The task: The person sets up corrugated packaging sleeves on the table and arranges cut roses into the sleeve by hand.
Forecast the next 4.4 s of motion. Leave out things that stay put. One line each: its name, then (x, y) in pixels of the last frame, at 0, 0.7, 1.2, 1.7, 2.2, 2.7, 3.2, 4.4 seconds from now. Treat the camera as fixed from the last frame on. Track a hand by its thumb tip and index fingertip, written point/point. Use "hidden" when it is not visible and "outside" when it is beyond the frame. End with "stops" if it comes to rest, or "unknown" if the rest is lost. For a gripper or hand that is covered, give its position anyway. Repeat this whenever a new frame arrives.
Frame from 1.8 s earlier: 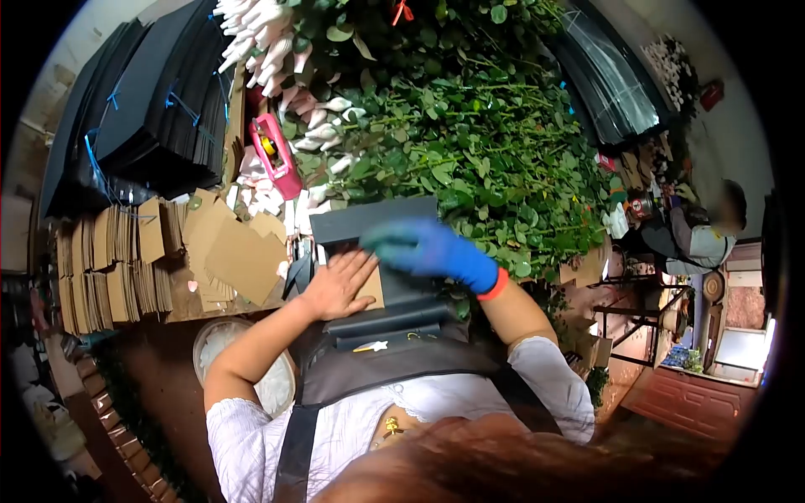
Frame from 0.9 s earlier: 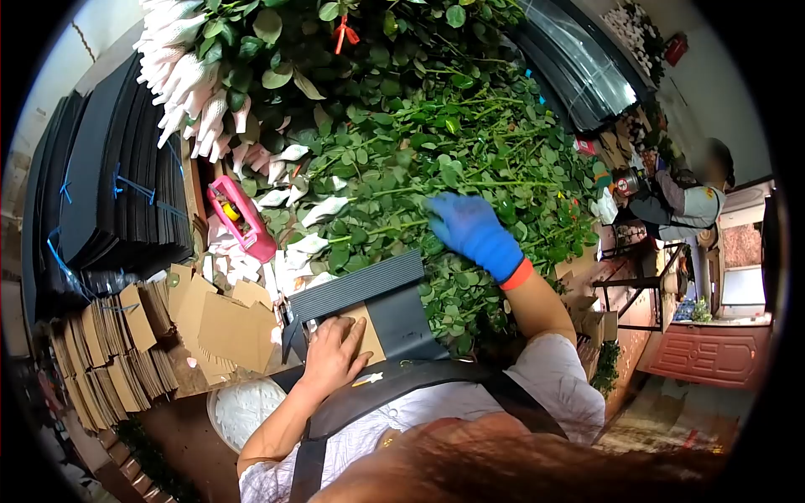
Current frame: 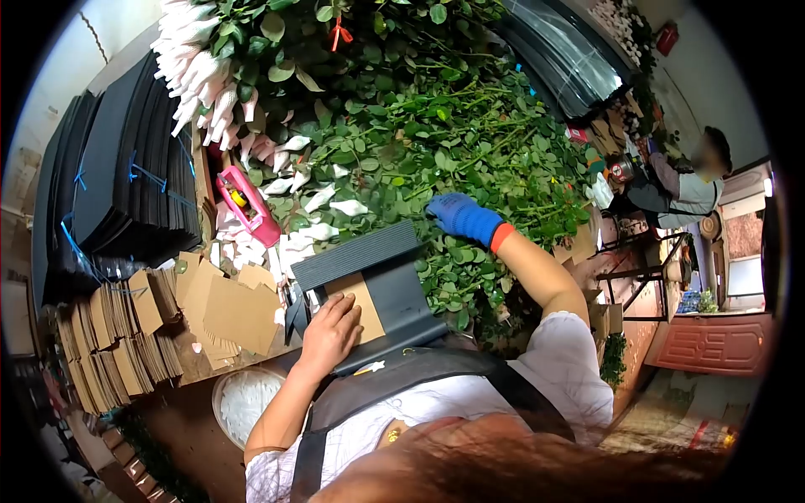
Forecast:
long-stemmed rose: hidden hidden (421, 120) (423, 96) (459, 253) (450, 302) stops
long-stemmed rose: hidden hidden hidden hidden hidden hidden (438, 127) (445, 279)
left hand: (357, 328)/(357, 308) (355, 325)/(356, 306) (356, 326)/(356, 307) (356, 329)/(358, 308) (365, 346)/(349, 300) (364, 347)/(363, 330) (364, 344)/(360, 330) (363, 346)/(364, 315)
right hand: (437, 211)/(433, 205) (416, 221)/(404, 221) (408, 136)/(406, 130) (455, 101)/(452, 89) (500, 243)/(483, 238) (455, 190)/(448, 183) (444, 134)/(436, 123) (472, 227)/(465, 226)

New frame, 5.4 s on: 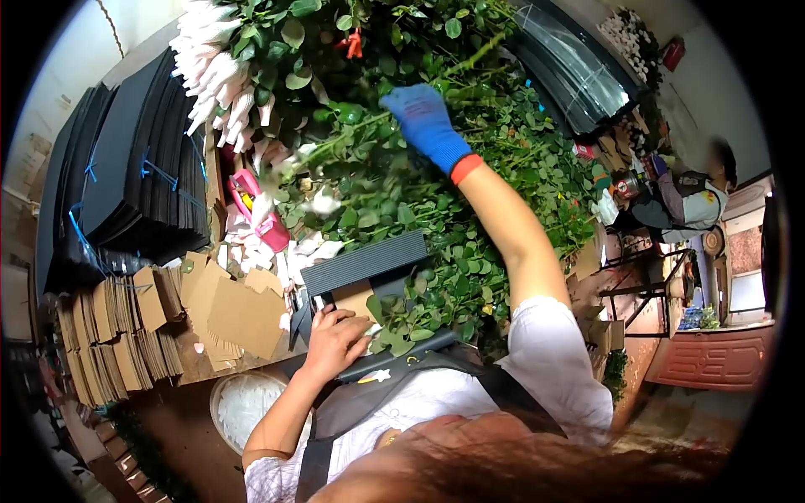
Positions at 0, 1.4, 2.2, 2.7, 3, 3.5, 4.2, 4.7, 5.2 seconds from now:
long-stemmed rose: (390, 111) (449, 276) (449, 276) hidden hidden hidden hidden hidden hidden
bunch of roses: hidden hidden outside outside (364, 46) (417, 163) hidden hidden hidden
long-stemmed rose: hidden hidden hidden hidden hidden hidden (393, 95) (403, 124) hidden
left hand: (368, 339)/(369, 324) (368, 334)/(365, 309) stops
right hand: (401, 108)/(390, 103) (394, 163)/(393, 146) (397, 135)/(397, 126) outside (376, 39)/(368, 35) (399, 178)/(389, 152) (393, 100)/(391, 96) (424, 206)/(416, 174) (385, 131)/(381, 128)

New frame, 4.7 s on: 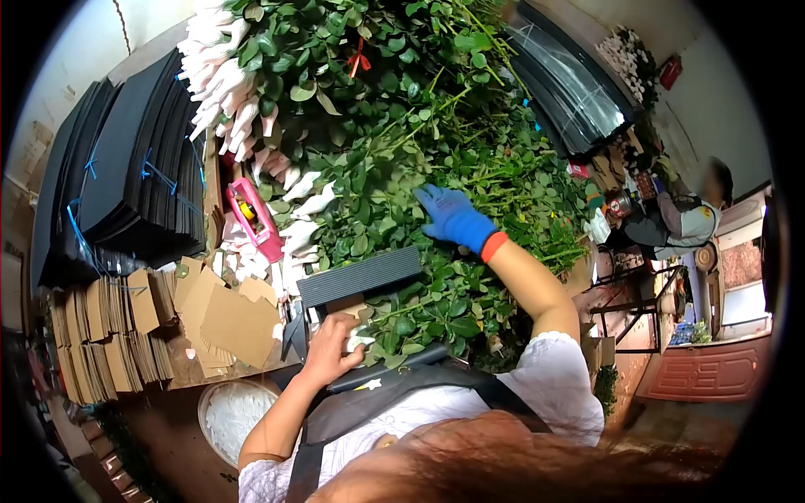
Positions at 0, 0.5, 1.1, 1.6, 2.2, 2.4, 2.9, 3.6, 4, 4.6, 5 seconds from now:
long-stemmed rose: hidden (387, 151) (446, 123) (457, 284) (454, 281) (454, 281) (443, 282) (452, 291) stops
long-stemmed rose: hidden hidden hidden hidden hidden hidden hidden hidden hidden (434, 168) (439, 132)
left hand: (361, 348)/(356, 323) (362, 348)/(355, 322) (357, 342)/(356, 323) (355, 333)/(338, 303) (354, 331)/(346, 309) (354, 332)/(347, 322) (354, 333)/(331, 303) (356, 335)/(346, 309) stops
right hand: (420, 223)/(413, 191) (385, 147)/(380, 144) (457, 147)/(452, 130) (470, 288)/(457, 279) (468, 239)/(447, 225) (472, 260)/(450, 242) (474, 282)/(448, 271) (423, 205)/(418, 182) (430, 256)/(414, 243) (450, 165)/(444, 153) (465, 147)/(451, 130)

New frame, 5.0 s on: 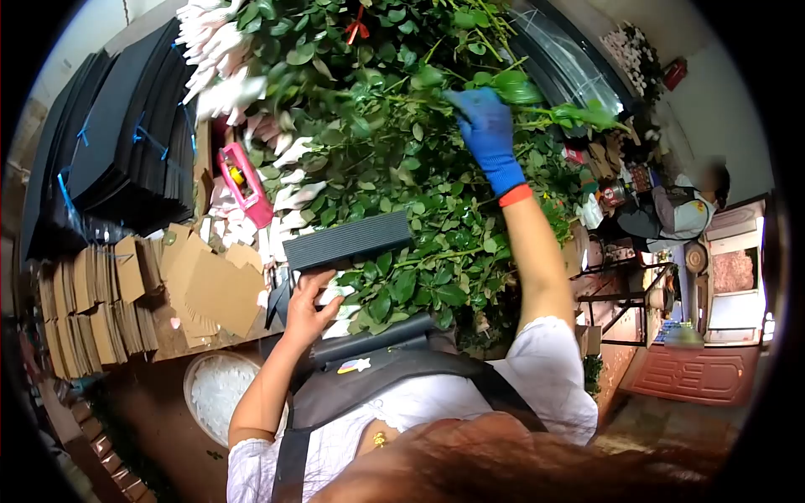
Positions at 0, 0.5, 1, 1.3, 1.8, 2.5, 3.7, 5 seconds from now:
long-stemmed rose: (434, 101) (478, 225) (397, 267) (384, 269) (365, 270) (389, 262) stops
white foam bud nets: hidden hidden (333, 292) (324, 287) (311, 294) (261, 296) (307, 323) (212, 416)
left hand: (340, 302)/(332, 274) (338, 299)/(324, 271) (340, 297)/(321, 268) (336, 289)/(315, 281) (301, 298)/(303, 301) (266, 290)/(274, 297) (317, 317)/(313, 328) (246, 374)/(232, 364)
right hand: (460, 115)/(446, 98) (515, 223)/(503, 210) (386, 276)/(379, 251) (351, 274)/(362, 261) (356, 272)/(364, 260) (357, 279)/(365, 266) (365, 304)/(356, 263) (371, 317)/(375, 315)

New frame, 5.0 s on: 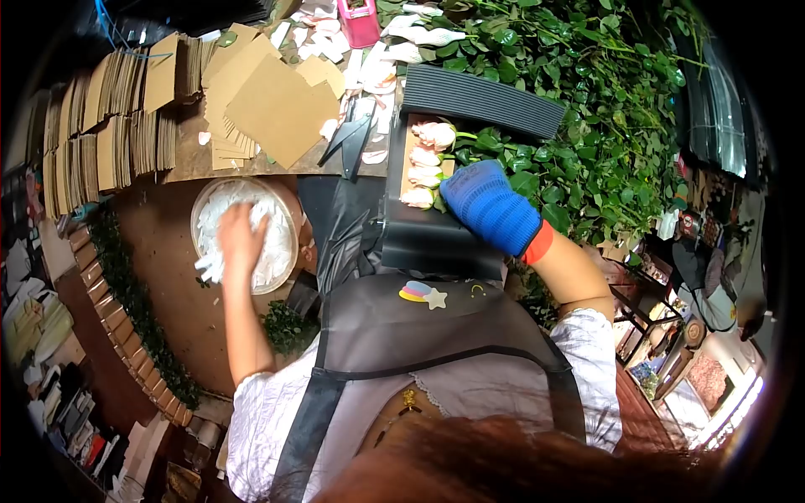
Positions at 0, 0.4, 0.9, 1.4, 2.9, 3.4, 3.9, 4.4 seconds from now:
black corrugated sleeve: (459, 161) (459, 161) (459, 161) (459, 161) (459, 161) (477, 194) (471, 181) (457, 168)
long-stemmed rose: (541, 161) (541, 161) (541, 161) (541, 161) (542, 159) (562, 187) hidden hidden
left hand: (276, 215)/(260, 200) (400, 189)/(407, 131) (421, 205)/(407, 132) (428, 190)/(416, 136) (433, 155)/(416, 138) (433, 149)/(413, 138) (422, 135)/(419, 122) (454, 190)/(468, 145)
right hand: (461, 201)/(464, 200) (464, 199)/(467, 197) (455, 195)/(463, 182) (445, 190)/(453, 178) (447, 137)/(458, 131) (511, 245)/(511, 233) (554, 260)/(539, 218) (476, 188)/(486, 166)

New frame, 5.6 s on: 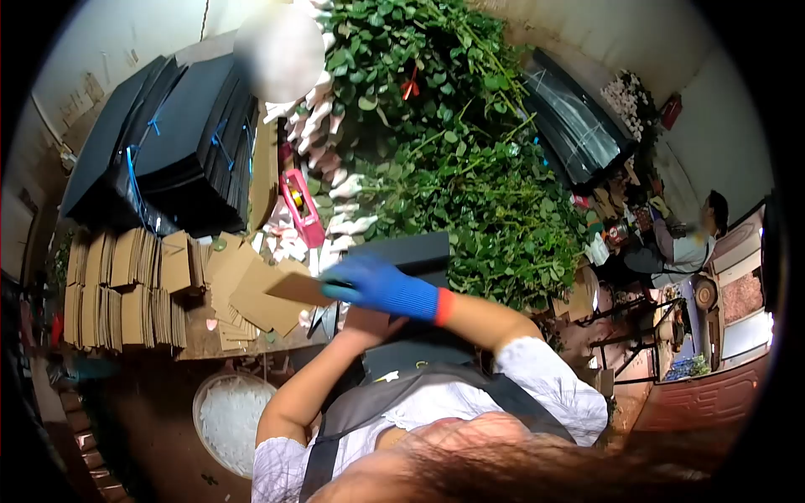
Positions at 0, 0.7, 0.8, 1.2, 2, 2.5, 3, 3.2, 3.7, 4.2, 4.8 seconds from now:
brown cardboard piece: (302, 289) (387, 304) stops
bunch of roses: hidden (435, 47) (435, 47) (417, 42) (439, 160) (447, 186) stops
long-stemmed rose: hidden hidden hidden hidden hidden (464, 209) (458, 154) (485, 237) (478, 299) stops
left hand: (403, 319)/(395, 288) (387, 321)/(384, 314) (388, 324)/(383, 316) (380, 323)/(391, 303) (388, 338)/(393, 300) (390, 335)/(393, 299) (388, 329)/(391, 301) (392, 333)/(383, 291) (397, 337)/(402, 307) (394, 336)/(393, 320) (387, 339)/(390, 324)
right hand: (331, 295)/(328, 284) (400, 311)/(411, 307) (412, 281)/(409, 274) (462, 56)/(482, 18) (509, 161)/(505, 141) (461, 211)/(459, 210) (463, 163)/(455, 153) (504, 231)/(494, 224) (486, 214)/(480, 206) (466, 239)/(458, 234) (435, 138)/(430, 130)

